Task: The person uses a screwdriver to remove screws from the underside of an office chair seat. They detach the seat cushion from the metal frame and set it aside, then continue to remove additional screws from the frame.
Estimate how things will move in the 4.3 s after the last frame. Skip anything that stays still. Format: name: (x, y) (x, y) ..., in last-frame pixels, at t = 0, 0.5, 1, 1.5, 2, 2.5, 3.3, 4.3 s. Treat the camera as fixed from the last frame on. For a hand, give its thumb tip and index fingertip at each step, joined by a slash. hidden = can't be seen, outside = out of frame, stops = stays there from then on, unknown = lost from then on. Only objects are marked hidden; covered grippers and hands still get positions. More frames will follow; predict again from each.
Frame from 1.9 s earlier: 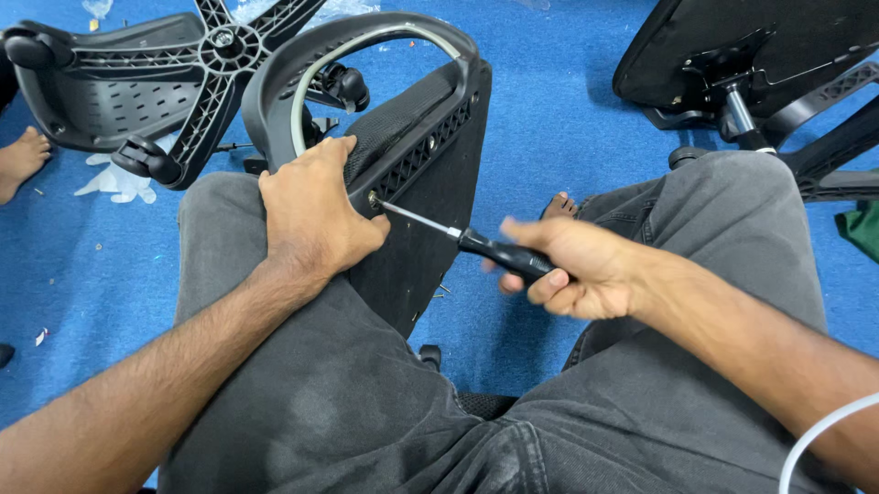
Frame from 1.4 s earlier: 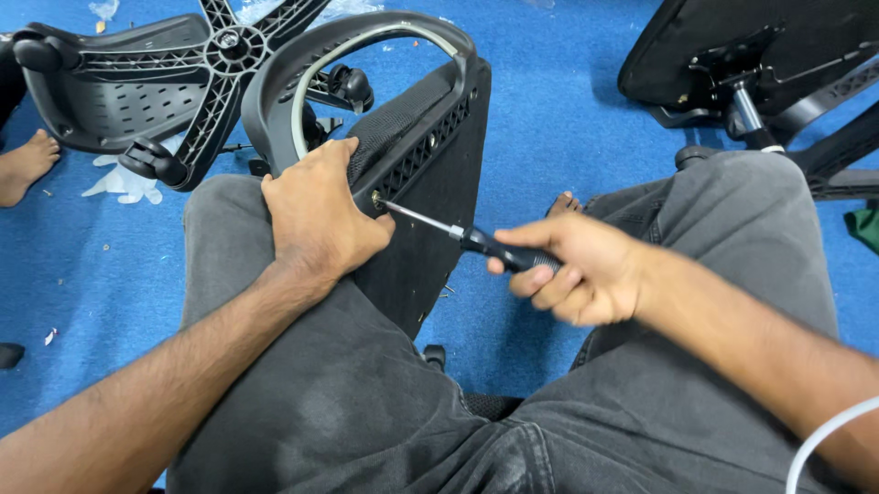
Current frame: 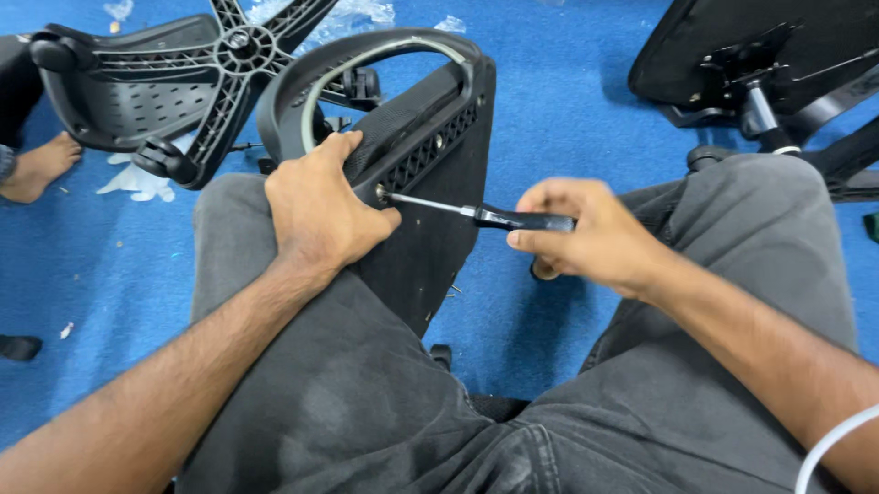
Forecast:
black-handled screwdriver: (492, 217) (478, 233) (496, 207) (501, 208) (494, 207) (494, 212) (485, 247) (478, 229)
small metal screw: (382, 192) (382, 188) (386, 186) (395, 196) (385, 191) (388, 190) (382, 218) (374, 214)
left hand: (388, 208)/(354, 136) (393, 204)/(356, 140) (389, 192)/(356, 125) (384, 120)/(366, 137) (466, 174)/(416, 139) (429, 186)/(395, 143) (430, 198)/(384, 156) (423, 196)/(376, 152)
right hand: (519, 217)/(522, 223) (500, 256)/(496, 242) (509, 222)/(513, 193) (520, 225)/(519, 195) (513, 224)/(511, 202) (524, 235)/(528, 197) (508, 267)/(509, 265) (508, 248)/(504, 222)

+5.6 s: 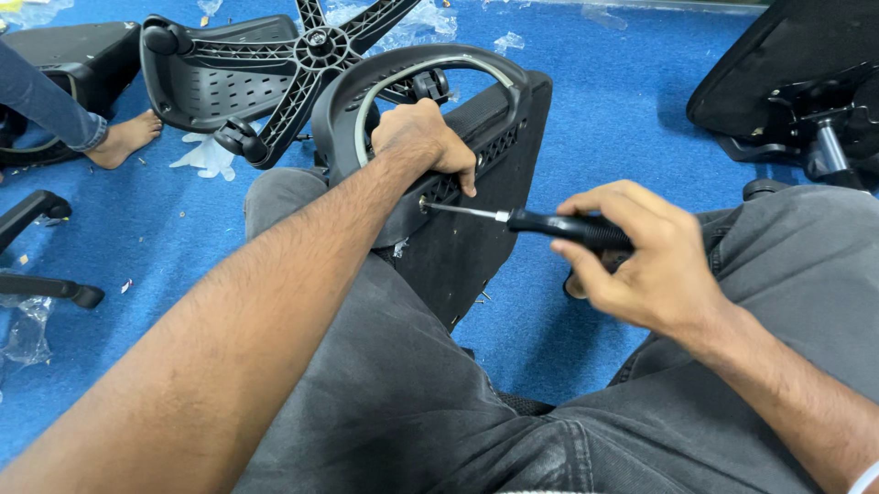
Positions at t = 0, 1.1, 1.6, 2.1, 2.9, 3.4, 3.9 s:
right hand: (560, 244)/(564, 209) (559, 232)/(561, 190) (541, 263)/(564, 196) (553, 240)/(553, 210) (542, 216)/(542, 264) (540, 246)/(544, 212) (540, 242)/(555, 205)

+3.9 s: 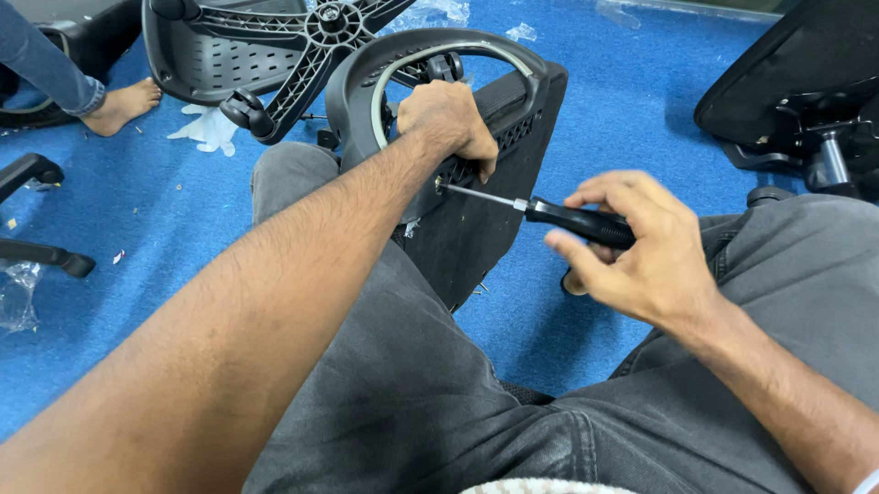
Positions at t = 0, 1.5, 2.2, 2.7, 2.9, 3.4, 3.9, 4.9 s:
black-handled screwdriver: (540, 211) (527, 249) (511, 251) (523, 248) (522, 247) (521, 248) (522, 247) (528, 230)
left hand: (479, 177)/(449, 135) (492, 174)/(447, 126) (473, 162)/(440, 143) (474, 167)/(438, 135) (476, 160)/(443, 135) (475, 165)/(435, 132) (474, 166)/(427, 130) (471, 167)/(427, 134)
right hand: (559, 236)/(578, 199) (544, 253)/(544, 277) (543, 245)/(540, 275) (542, 253)/(543, 274) (545, 254)/(541, 276) (543, 255)/(536, 273) (539, 249)/(538, 273) (540, 246)/(549, 253)

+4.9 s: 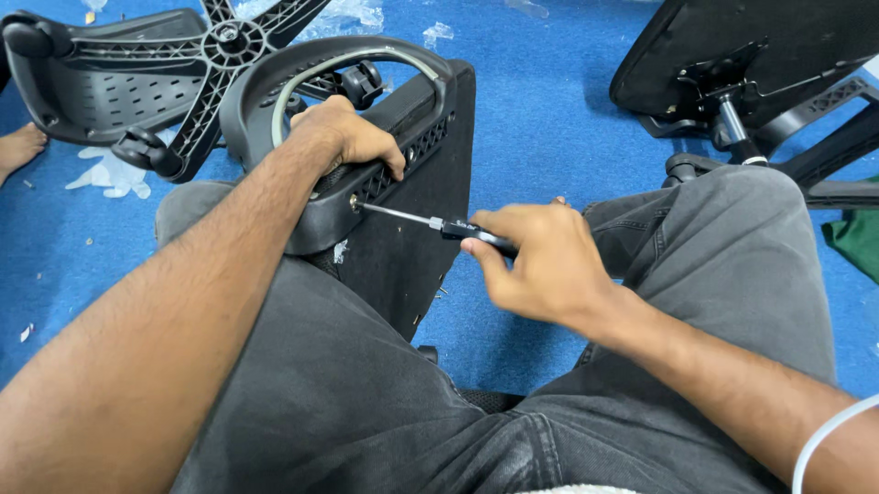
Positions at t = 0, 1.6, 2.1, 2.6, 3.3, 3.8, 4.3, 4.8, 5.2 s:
black-handled screwdriver: (455, 229) (439, 293) (450, 296) (445, 271) (481, 194) (492, 155) (484, 120) (480, 123) (503, 117)
black chair seat with loop armrest: (385, 178) hidden hidden (388, 175) (376, 183) (382, 176) (400, 193) (399, 208) (383, 203)
small metal screw: hidden hidden hidden hidden hidden (477, 164) (459, 130) (456, 136) (466, 125)
right hand: (468, 243)/(479, 249) (445, 300)/(447, 296) (457, 299)/(461, 295) (450, 279)/(453, 271) (489, 208)/(499, 210) (483, 171)/(478, 184) (467, 141)/(466, 150) (465, 142)/(465, 153) (476, 132)/(472, 144)

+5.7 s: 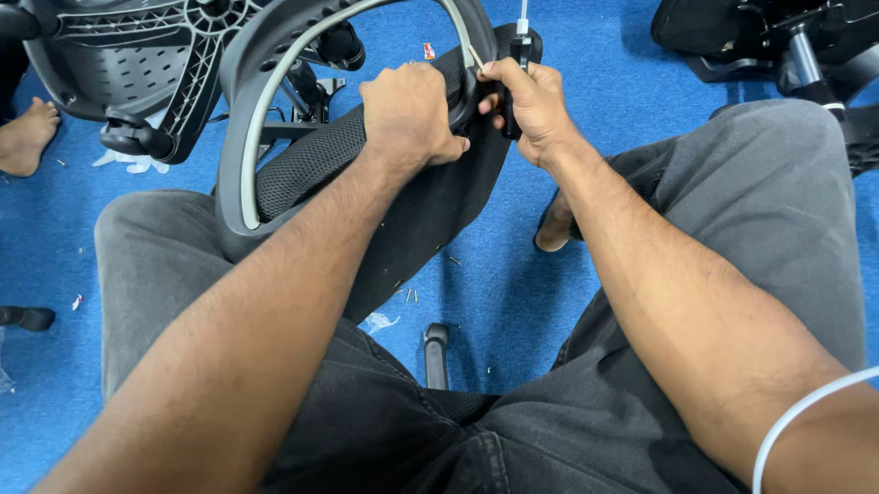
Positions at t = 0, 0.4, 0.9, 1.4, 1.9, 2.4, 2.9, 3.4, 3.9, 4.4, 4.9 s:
black-handled screwdriver: (521, 49) (557, 96) (572, 85) (626, 29) (484, 111) (456, 151) (432, 189) (411, 186) (402, 188) (403, 204) (414, 195)
black chair seat with loop armrest: (385, 172) (392, 176) (404, 165) (491, 78) (454, 116) (425, 130) (396, 129) (402, 132) (403, 134) (399, 142) (407, 136)
small metal screw: (475, 58) (521, 93) (537, 77) (583, 17) (456, 134) (438, 175) (419, 202) (389, 199) (381, 206) (386, 225) hidden
left hand: (459, 148)/(420, 100) (441, 146)/(401, 92) (440, 154)/(395, 115) (476, 99)/(422, 25) (429, 174)/(366, 114) (396, 123)/(356, 108) (331, 162)/(333, 159) (327, 170)/(327, 164) (335, 182)/(335, 178) (343, 209)/(309, 187) (353, 202)/(334, 184)
right hand: (490, 66)/(484, 73) (522, 103)/(523, 111) (537, 88)/(534, 98) (583, 36)/(574, 46) (469, 140)/(469, 153) (448, 179)/(455, 193) (430, 205)/(433, 220) (399, 204)/(404, 222) (389, 209)/(396, 225) (392, 230)/(400, 237) (390, 221)/(405, 192)

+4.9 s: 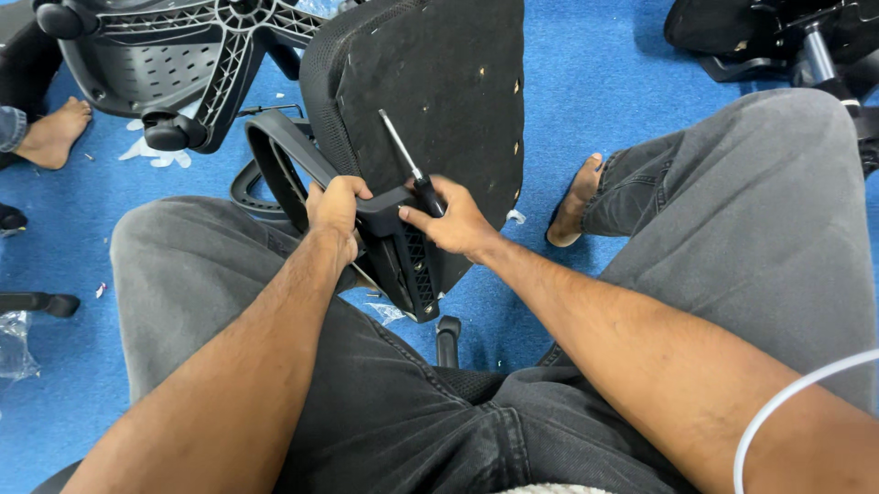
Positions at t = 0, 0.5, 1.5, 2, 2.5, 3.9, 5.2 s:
black-handled screwdriver: (422, 185) (441, 184) (442, 188) (447, 179) (450, 176) (434, 201) (431, 213)
left hand: (364, 192)/(345, 176) (365, 131)/(352, 159) (400, 134)/(334, 147) (411, 130)/(344, 119) (382, 220)/(310, 102) (370, 172)/(295, 58) (372, 172)/(299, 64)
right hand: (399, 210)/(413, 183) (414, 208)/(420, 211) (409, 215)/(416, 212) (407, 208)/(414, 198) (398, 211)/(433, 208) (441, 215)/(443, 208) (424, 214)/(430, 229)

